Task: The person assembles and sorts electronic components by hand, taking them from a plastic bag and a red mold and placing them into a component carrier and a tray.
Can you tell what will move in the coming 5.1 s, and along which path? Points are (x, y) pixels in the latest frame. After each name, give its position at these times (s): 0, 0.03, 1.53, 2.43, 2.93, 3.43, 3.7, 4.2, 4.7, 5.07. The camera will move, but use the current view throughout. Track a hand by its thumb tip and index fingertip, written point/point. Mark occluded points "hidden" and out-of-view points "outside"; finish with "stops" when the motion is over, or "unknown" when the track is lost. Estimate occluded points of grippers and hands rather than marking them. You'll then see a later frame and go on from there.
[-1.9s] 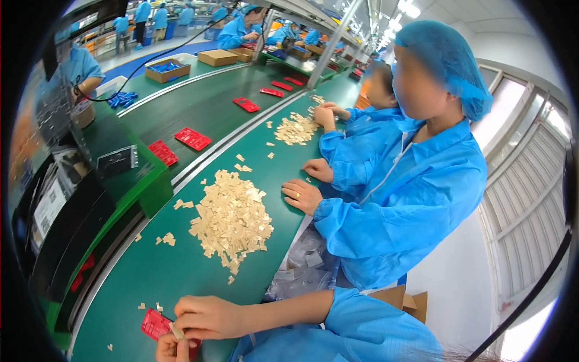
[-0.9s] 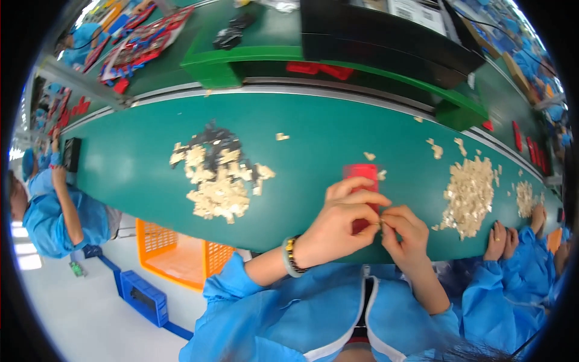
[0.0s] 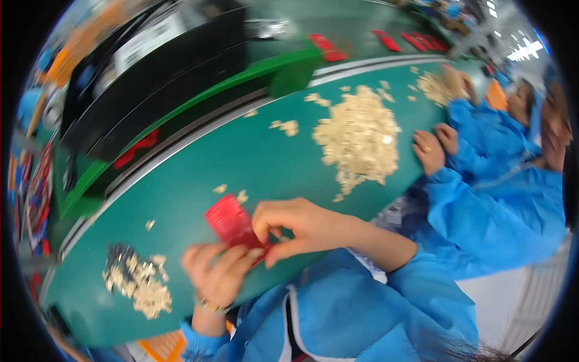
red plastic phone shell: (235, 226) (235, 226) (235, 226) (235, 226) (249, 223) (244, 229) (245, 229) (243, 230) (248, 236) (242, 236)
small black adhesive piece: (255, 253) (243, 260) hidden hidden (248, 192) (236, 198) (234, 199) (233, 198) hidden hidden
left hand: (249, 264)/(246, 255) (243, 265)/(238, 258) (260, 264)/(258, 261) (207, 250)/(204, 226) (264, 241)/(251, 214) (264, 239)/(250, 218) (265, 240)/(250, 218) (264, 243)/(244, 214) (249, 207)/(238, 191) (238, 215)/(221, 196)
right hand: (276, 260)/(276, 244) (277, 260)/(278, 245) (270, 262)/(269, 254) (232, 241)/(232, 235) (253, 192)/(255, 189) (242, 192)/(245, 192) (241, 192)/(244, 193) (244, 206)/(243, 197) (276, 253)/(265, 239) (276, 247)/(267, 241)

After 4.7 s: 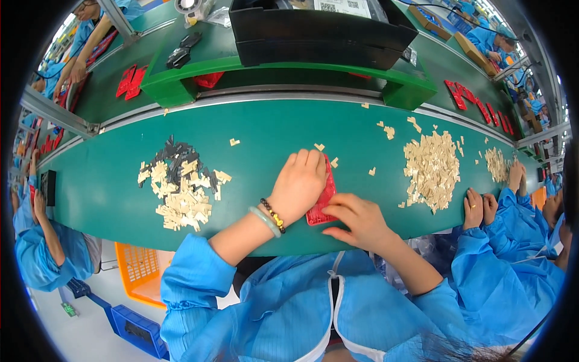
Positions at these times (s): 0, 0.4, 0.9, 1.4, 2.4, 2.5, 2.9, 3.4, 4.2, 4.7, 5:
red plastic phone shell: (321, 195) (318, 191) (321, 131) (322, 82) hidden hidden hidden hidden hidden hidden hidden
red plastic phone shell: hidden hidden hidden (237, 83) (244, 150) (257, 179) (308, 197) (298, 201) (306, 199) stops
left hand: (321, 176)/(320, 159) (313, 177)/(309, 153) (196, 136)/(193, 115) (258, 94)/(255, 82) (263, 183)/(278, 168) (270, 221)/(283, 207) (277, 224)/(285, 207) (219, 181)/(219, 173) (216, 170)/(214, 165) (279, 170)/(292, 163) (320, 179)/(336, 154)
right hand: (329, 224)/(329, 206) (330, 220)/(328, 210) (300, 62)/(305, 55) (331, 104)/(326, 86) (366, 148)/(362, 131) (442, 199)/(445, 186) (373, 217)/(372, 201) (321, 245)/(306, 217) (323, 237)/(312, 214) (314, 165)/(303, 165) (312, 160)/(306, 157)

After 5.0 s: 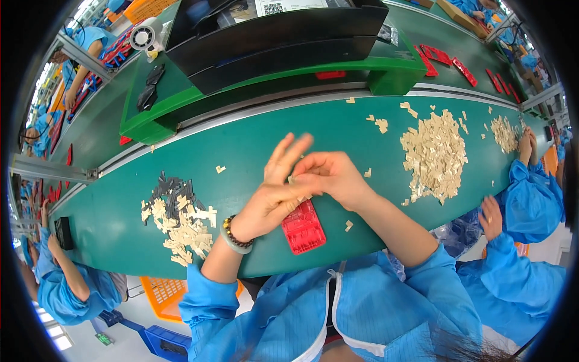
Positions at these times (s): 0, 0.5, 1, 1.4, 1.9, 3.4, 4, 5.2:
small black adhesive piece: (291, 180) (289, 170) (302, 195) (313, 216) (308, 207) (290, 190) hidden hidden
left hand: (308, 197)/(319, 170) (284, 183)/(289, 183) (311, 222)/(308, 218) (304, 223)/(308, 213) (300, 216)/(303, 210) (303, 229)/(294, 205) (303, 205)/(295, 188) (152, 188)/(147, 175)
right hand: (297, 178)/(291, 175) (297, 182)/(300, 170) (341, 180)/(337, 175) (320, 222)/(323, 206) (316, 213)/(318, 207) (295, 187)/(299, 188) (315, 226)/(315, 212) (204, 109)/(207, 101)

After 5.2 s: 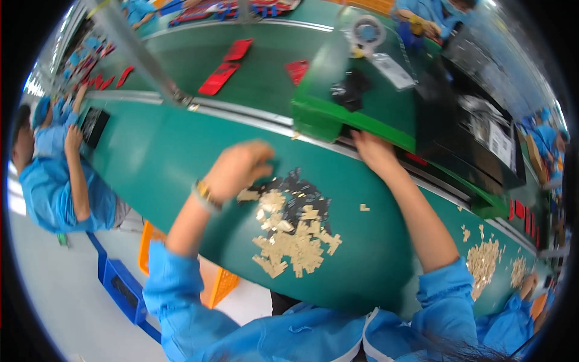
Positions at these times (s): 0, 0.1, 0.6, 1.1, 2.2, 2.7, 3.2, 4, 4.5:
red plastic phone shell: hidden hidden (406, 235) (409, 252) (401, 255) (404, 254) (404, 254) (404, 254) (397, 260)
small black adhesive piece: hidden hidden hidden (396, 232) (411, 235) (421, 270) (418, 271) (414, 272) (401, 233)
left hand: (261, 171)/(264, 154) (266, 198)/(269, 182) (230, 174)/(229, 172) (390, 230)/(391, 229) (405, 241)/(408, 238) (414, 271)/(417, 270) (412, 296)/(417, 292) (403, 271)/(415, 267) (393, 264)/(400, 246)
right hand: (351, 134)/(354, 128) (342, 133)/(342, 131) (402, 272)/(403, 265) (410, 285)/(408, 276) (393, 284)/(393, 275) (421, 275)/(429, 266) (440, 267)/(447, 263) (416, 279)/(422, 270) (406, 230)/(405, 232)

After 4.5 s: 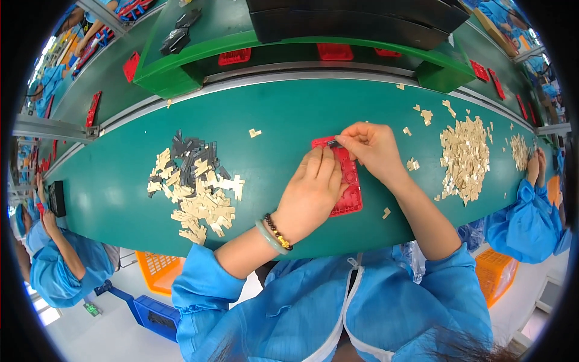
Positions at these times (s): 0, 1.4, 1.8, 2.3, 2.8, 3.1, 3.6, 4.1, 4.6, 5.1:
red plastic phone shell: (340, 177) (353, 189) hidden hidden hidden hidden hidden hidden hidden hidden
red plastic phone shell: (234, 57) (234, 57) (234, 57) (269, 80) (333, 181) (332, 188) stops
small black adhesive piece: hidden hidden hidden hidden (250, 137) (343, 160) (341, 155) (339, 160) (345, 178) (332, 160)
left hand: (340, 184)/(336, 158) (350, 163)/(338, 156) (216, 175)/(204, 158) (216, 162)/(210, 142) (236, 144)/(238, 149) (333, 161)/(337, 156) (337, 159)/(342, 157) (336, 162)/(334, 154) (338, 187)/(340, 175) (314, 156)/(325, 131)
right hand: (338, 137)/(339, 140) (357, 207)/(354, 198) (273, 62)/(273, 47) (290, 107)/(290, 98) (345, 192)/(343, 162) (347, 153)/(350, 140) (344, 148)/(350, 141) (348, 162)/(341, 154) (344, 190)/(353, 171) (345, 157)/(346, 143)

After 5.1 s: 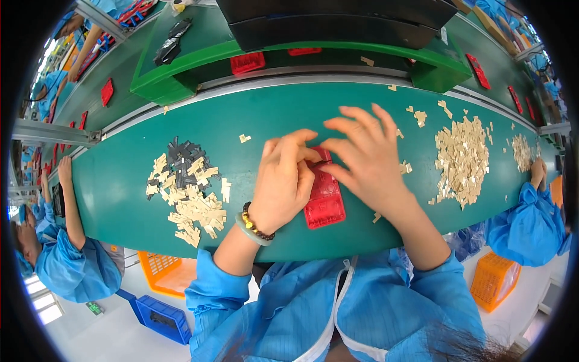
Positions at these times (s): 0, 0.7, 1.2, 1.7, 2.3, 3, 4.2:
red plastic phone shell: (322, 192) (324, 188) (326, 189) (327, 185) (340, 200) hidden hidden
small black adhesive piece: (319, 165) (312, 154) (311, 153) (317, 150) hidden hidden hidden
left hand: (302, 161)/(311, 136) (325, 194)/(319, 171) (324, 194)/(319, 172) (324, 185)/(320, 168) (333, 170)/(326, 165) (260, 192)/(261, 183) (196, 158)/(194, 157)
right hand: (333, 161)/(333, 147) (316, 152)/(319, 155) (319, 151)/(322, 153) (333, 161)/(328, 150) (343, 215)/(338, 205) (252, 81)/(229, 58) (348, 184)/(355, 172)

